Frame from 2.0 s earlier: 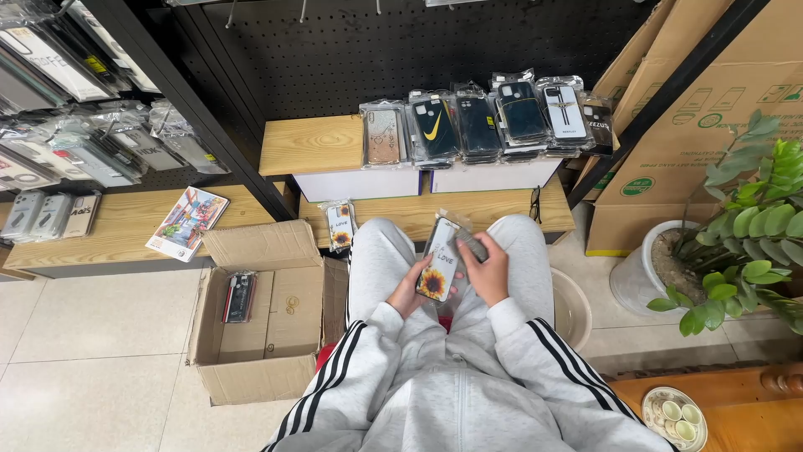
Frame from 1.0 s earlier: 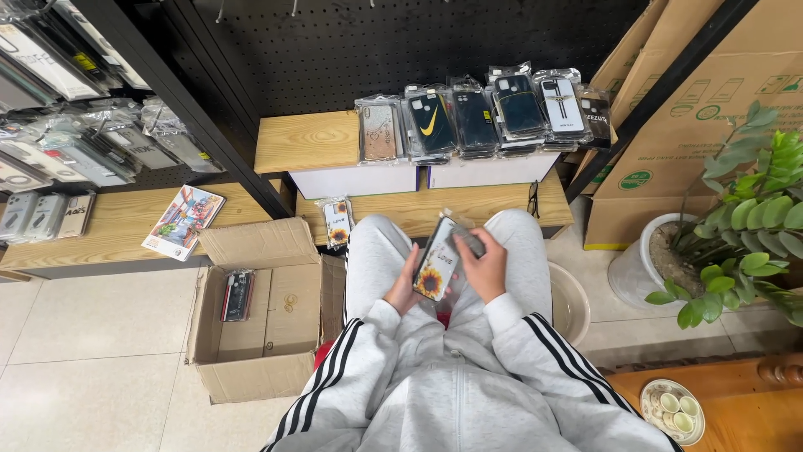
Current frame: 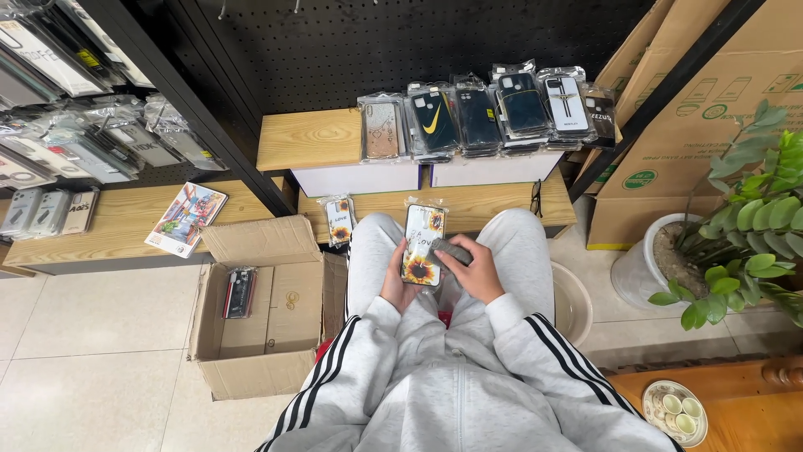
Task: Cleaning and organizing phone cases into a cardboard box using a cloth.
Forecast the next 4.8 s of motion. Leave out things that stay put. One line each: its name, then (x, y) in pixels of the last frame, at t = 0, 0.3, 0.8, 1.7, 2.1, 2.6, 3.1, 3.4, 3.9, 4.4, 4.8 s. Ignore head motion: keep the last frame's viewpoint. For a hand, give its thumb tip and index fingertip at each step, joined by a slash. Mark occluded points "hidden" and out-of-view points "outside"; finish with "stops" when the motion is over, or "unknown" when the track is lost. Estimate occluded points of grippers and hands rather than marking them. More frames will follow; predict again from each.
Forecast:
sunflower LOVE phone case in plastic sleeve: (423, 246) (428, 249) (444, 261) (446, 270) (432, 245) (426, 246) (417, 242) (438, 257) (430, 250) (440, 258) (444, 261)
gray cleaning cloth: (452, 252) (464, 245) (485, 235) (468, 244) (436, 272) (440, 268) (446, 261) (481, 236) (466, 243) (480, 236) (475, 240)
left hand: (401, 235)/(427, 239) (406, 239)/(433, 247) (424, 245)/(448, 256) (441, 245)/(447, 261) (399, 240)/(433, 248) (405, 240)/(427, 242) (394, 239)/(417, 236) (415, 248)/(435, 252) (405, 245)/(426, 246) (419, 244)/(444, 256) (426, 247)/(453, 259)
right hand: (436, 254)/(444, 253) (446, 247)/(456, 241) (477, 229)/(479, 233) (451, 240)/(459, 239) (422, 280)/(426, 271) (426, 274)/(431, 263) (431, 267)/(438, 263) (469, 231)/(472, 232) (449, 242)/(455, 241) (467, 233)/(472, 234) (461, 236)/(467, 236)

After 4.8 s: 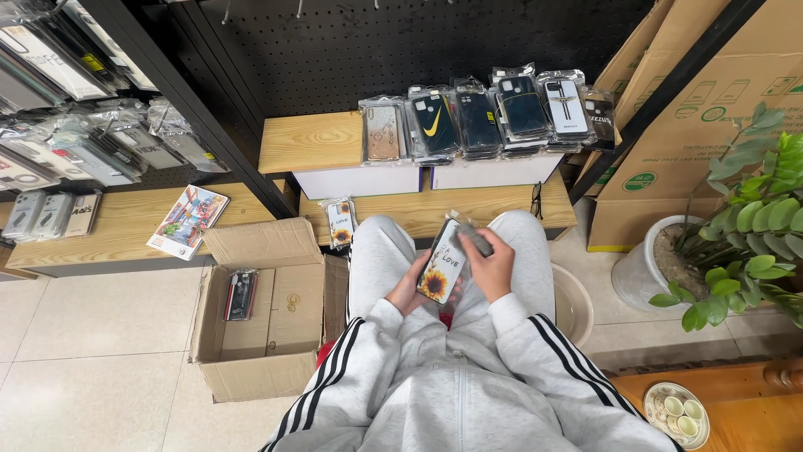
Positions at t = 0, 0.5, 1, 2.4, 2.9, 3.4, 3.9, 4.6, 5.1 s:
sunflower LOVE phone case in plastic sleeve: (444, 261) (449, 257) (423, 241) (449, 264) (448, 263) (445, 259) (444, 259) (429, 245) (430, 245)
gray cleaning cloth: (476, 240) (477, 238) (467, 244) (473, 241) (471, 239) (471, 239) (472, 240) (447, 259) (453, 249)
left hand: (427, 247)/(454, 259) (451, 268)/(449, 254) (426, 247)/(404, 239) (435, 245)/(446, 254) (426, 241)/(451, 254) (420, 239)/(445, 251) (423, 242)/(443, 246) (403, 235)/(430, 242) (400, 231)/(431, 238)
right hand: (461, 235)/(467, 235) (462, 233)/(467, 232) (453, 242)/(459, 239) (457, 238)/(465, 234) (458, 239)/(464, 234) (459, 240)/(466, 234) (457, 240)/(463, 237) (434, 264)/(437, 259) (439, 252)/(446, 245)

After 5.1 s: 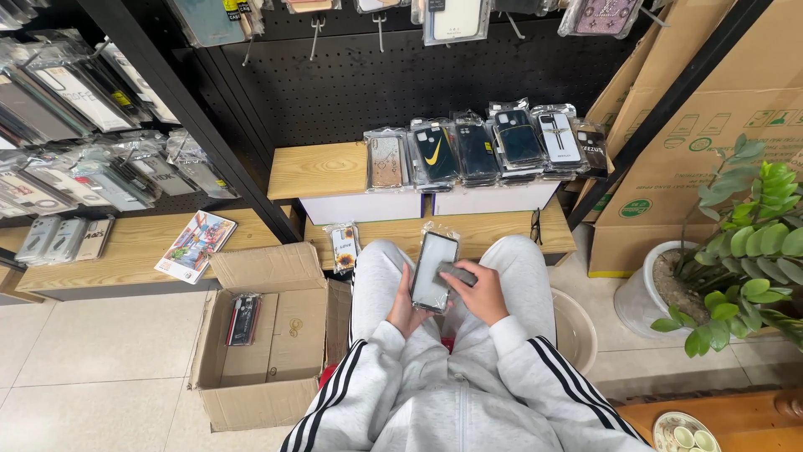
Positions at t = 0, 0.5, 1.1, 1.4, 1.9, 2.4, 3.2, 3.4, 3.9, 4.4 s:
sunflower LOVE phone case in plastic sleeve: (434, 270) (452, 288) (449, 280) (451, 290) (455, 289) (452, 290) (454, 291) (448, 285) (443, 277) (435, 273)
gray cleaning cloth: (457, 274) (472, 268) (444, 290) (469, 265) (479, 262) (478, 261) (479, 265) (465, 273) (455, 281) (452, 285)
left hand: (406, 256)/(435, 263) (438, 265)/(451, 274) (415, 263)/(448, 276) (433, 271)/(457, 283) (441, 267)/(459, 280) (440, 268)/(463, 279) (435, 274)/(448, 278) (440, 266)/(444, 273) (422, 261)/(437, 268) (407, 263)/(426, 267)
right hand: (443, 277)/(450, 270) (456, 267)/(464, 262) (431, 292)/(435, 283) (453, 267)/(460, 263) (464, 260)/(468, 260) (463, 258)/(469, 260) (464, 262)/(470, 258) (451, 271)/(459, 264) (442, 284)/(448, 274) (439, 290)/(443, 287)

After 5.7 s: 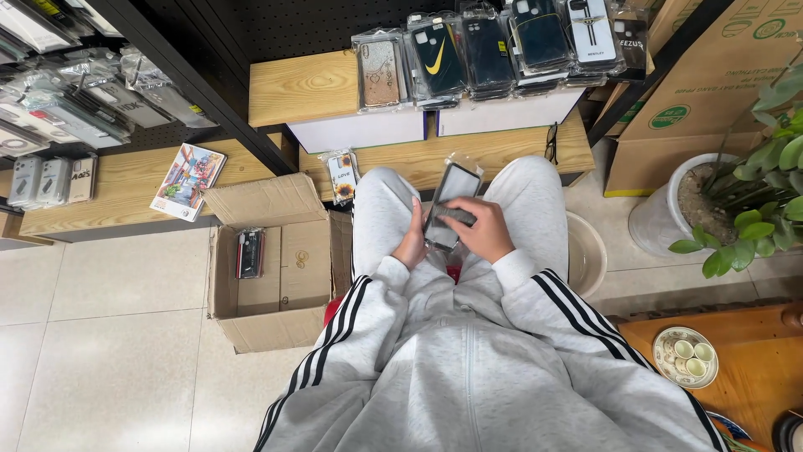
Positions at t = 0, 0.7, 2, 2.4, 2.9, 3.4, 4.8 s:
sunflower LOVE phone case in plastic sleeve: (452, 205) (445, 199) (448, 202) (459, 213) (457, 216) (457, 219) (436, 198)
gray cleaning cloth: (455, 216) (473, 198) (483, 192) (499, 183) (478, 195) (479, 193) (464, 206)
left hand: (418, 195)/(446, 200) (408, 188)/(438, 192) (433, 199)/(444, 202) (444, 201)/(459, 210) (449, 196)/(464, 203) (447, 199)/(465, 205) (430, 199)/(416, 194)
right hand: (443, 214)/(445, 207) (457, 197)/(467, 191) (465, 188)/(475, 190) (487, 178)/(491, 182) (458, 191)/(469, 189) (465, 191)/(471, 189) (447, 210)/(457, 200)

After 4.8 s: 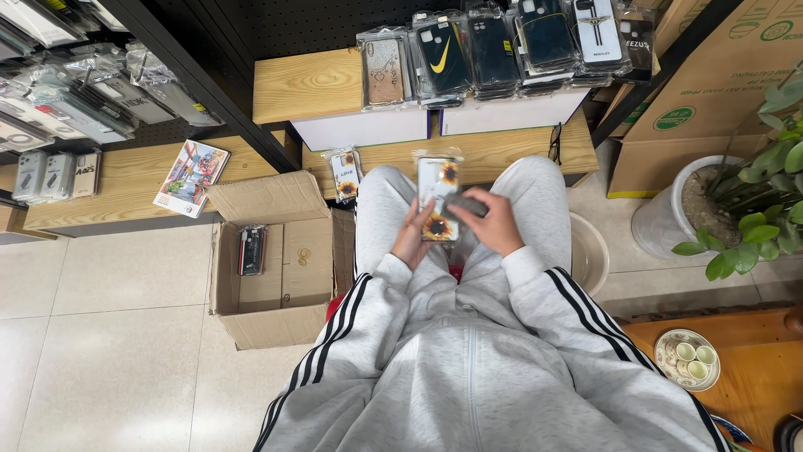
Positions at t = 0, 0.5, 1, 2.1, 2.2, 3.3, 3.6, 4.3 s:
sunflower LOVE phone case in plastic sleeve: (438, 198) (465, 222) (459, 229) (437, 201) (428, 197) (440, 204) (447, 213) (430, 194)
gray cleaning cloth: (465, 206) (495, 188) (477, 196) (457, 217) (451, 222) (474, 198) (481, 191) (569, 156)
left hand: (432, 199)/(417, 194) (471, 231)/(470, 218) (449, 211)/(464, 212) (416, 197)/(432, 194) (412, 195)/(425, 190) (421, 199)/(442, 204) (446, 200)/(437, 199) (426, 187)/(420, 193)
right hand: (449, 210)/(459, 200) (481, 182)/(486, 183) (459, 194)/(471, 191) (444, 221)/(450, 209) (438, 230)/(442, 219) (458, 198)/(469, 195) (465, 188)/(475, 189) (568, 148)/(582, 146)

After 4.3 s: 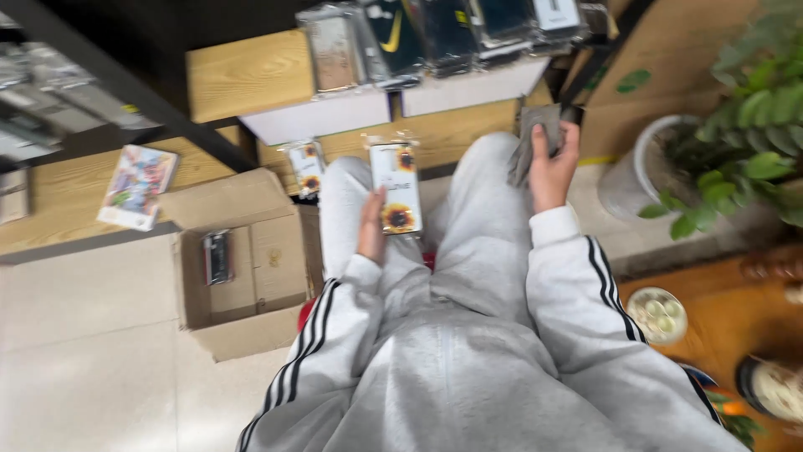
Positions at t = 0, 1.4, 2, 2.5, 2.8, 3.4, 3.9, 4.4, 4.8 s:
sunflower LOVE phone case in plastic sleeve: (395, 187) (314, 182) (312, 168) (314, 156) (316, 159) (216, 205) (210, 250) (225, 247) (236, 246)
stack of sunflower phone cases: (307, 167) (307, 167) (306, 157) (309, 146) (311, 151) (192, 181) (198, 240) (222, 245) (235, 245)
gray cleaning cloth: (537, 136) hidden (482, 178) (484, 179) (482, 177) hidden hidden hidden hidden
left hand: (389, 182)/(386, 185) (320, 198)/(313, 200) (324, 178)/(301, 182) (331, 176)/(313, 175) (332, 187)/(315, 178) (260, 233)/(257, 222) (236, 267)/(251, 282) (230, 253)/(230, 273) (237, 252)/(241, 278)
right hand: (536, 128)/(550, 124) (518, 187)/(522, 180) (471, 172)/(473, 170) (472, 171)/(476, 169) (471, 172)/(472, 168) (237, 208)/(234, 172) (218, 237)/(233, 205) (255, 237)/(268, 228) (256, 237)/(268, 233)

